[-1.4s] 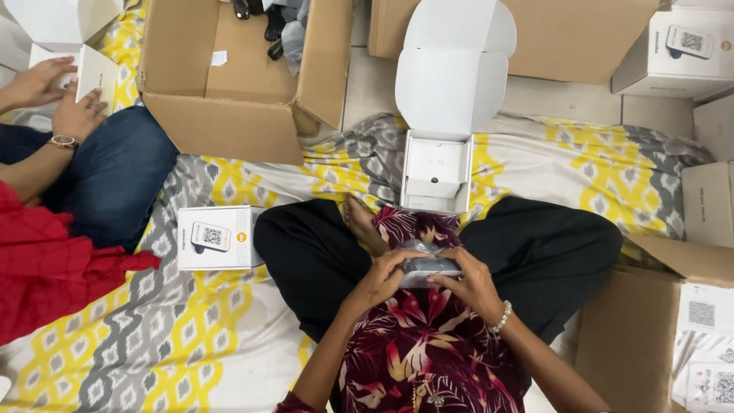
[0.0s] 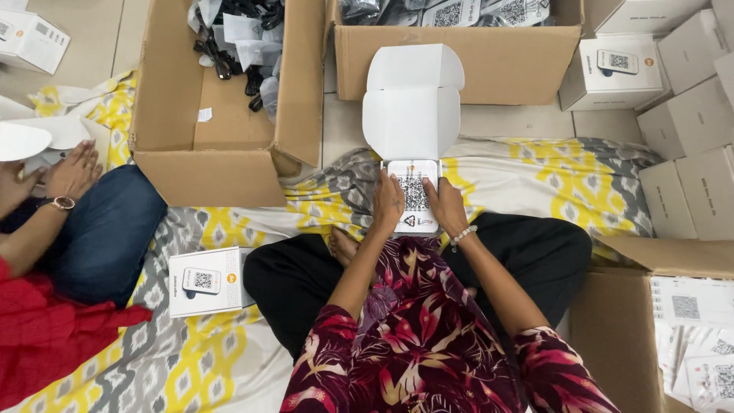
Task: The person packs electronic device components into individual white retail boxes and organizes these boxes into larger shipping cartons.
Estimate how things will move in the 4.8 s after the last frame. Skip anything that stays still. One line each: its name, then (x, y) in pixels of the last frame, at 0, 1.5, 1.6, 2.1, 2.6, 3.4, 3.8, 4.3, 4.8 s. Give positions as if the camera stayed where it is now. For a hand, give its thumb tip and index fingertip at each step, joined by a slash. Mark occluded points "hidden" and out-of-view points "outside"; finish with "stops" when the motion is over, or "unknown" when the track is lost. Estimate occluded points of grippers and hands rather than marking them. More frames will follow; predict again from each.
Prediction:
white QR code card packet: (712, 382) (712, 382) (712, 382) outside outside (483, 209) (431, 204) (437, 199) (437, 227)
left hand: (394, 175)/(387, 169) (401, 196)/(390, 172) (408, 198)/(404, 177) (552, 305)/(571, 294) (549, 309)/(567, 296) (439, 239)/(439, 228) (408, 231)/(402, 219) (418, 220)/(405, 202) (383, 146)/(367, 141)
right hand: (424, 180)/(435, 194) (503, 235)/(495, 226) (568, 261)/(563, 250) outside outside (505, 218)/(510, 210) (446, 214)/(449, 204) (449, 210)/(452, 201) (461, 137)/(474, 131)

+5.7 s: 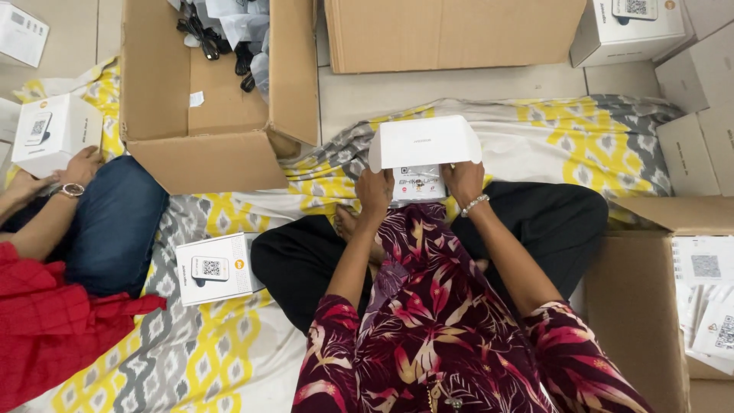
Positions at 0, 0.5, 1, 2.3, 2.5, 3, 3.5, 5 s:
white retail box with hinged lid: (421, 161) (422, 163) (418, 166) (411, 176) (414, 177) (412, 205) (408, 173) (407, 181)
left hand: (387, 168)/(382, 174) (394, 177)/(385, 175) (420, 205)/(380, 177) (396, 196)/(369, 176) (398, 187)/(385, 171) (371, 203)/(368, 187) (372, 167)/(366, 161) (386, 214)/(383, 170)
right hand: (446, 164)/(448, 162) (443, 171)/(443, 165) (451, 95)/(452, 93) (418, 201)/(424, 169) (419, 192)/(446, 162) (481, 181)/(455, 173) (438, 167)/(445, 147) (435, 210)/(431, 167)

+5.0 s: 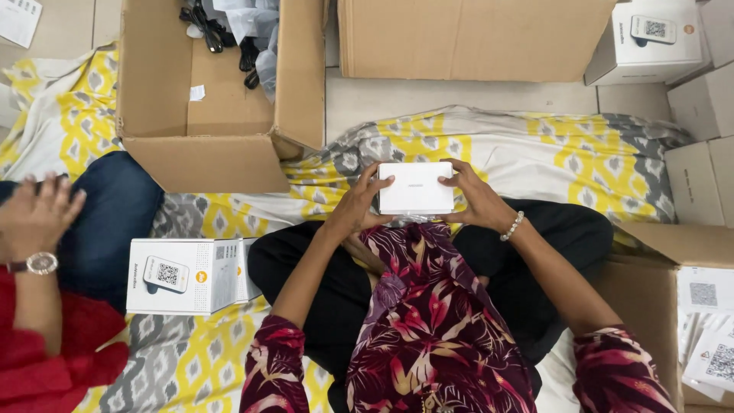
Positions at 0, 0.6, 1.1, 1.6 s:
white retail box with hinged lid: (415, 189) (413, 194) (454, 227) (645, 107)
left hand: (392, 222)/(392, 177) (400, 224)/(386, 172) (424, 248)/(437, 245) (464, 216)/(450, 190)
right hand: (443, 221)/(441, 178) (433, 224)/(439, 190) (498, 227)/(462, 234) (664, 138)/(624, 125)

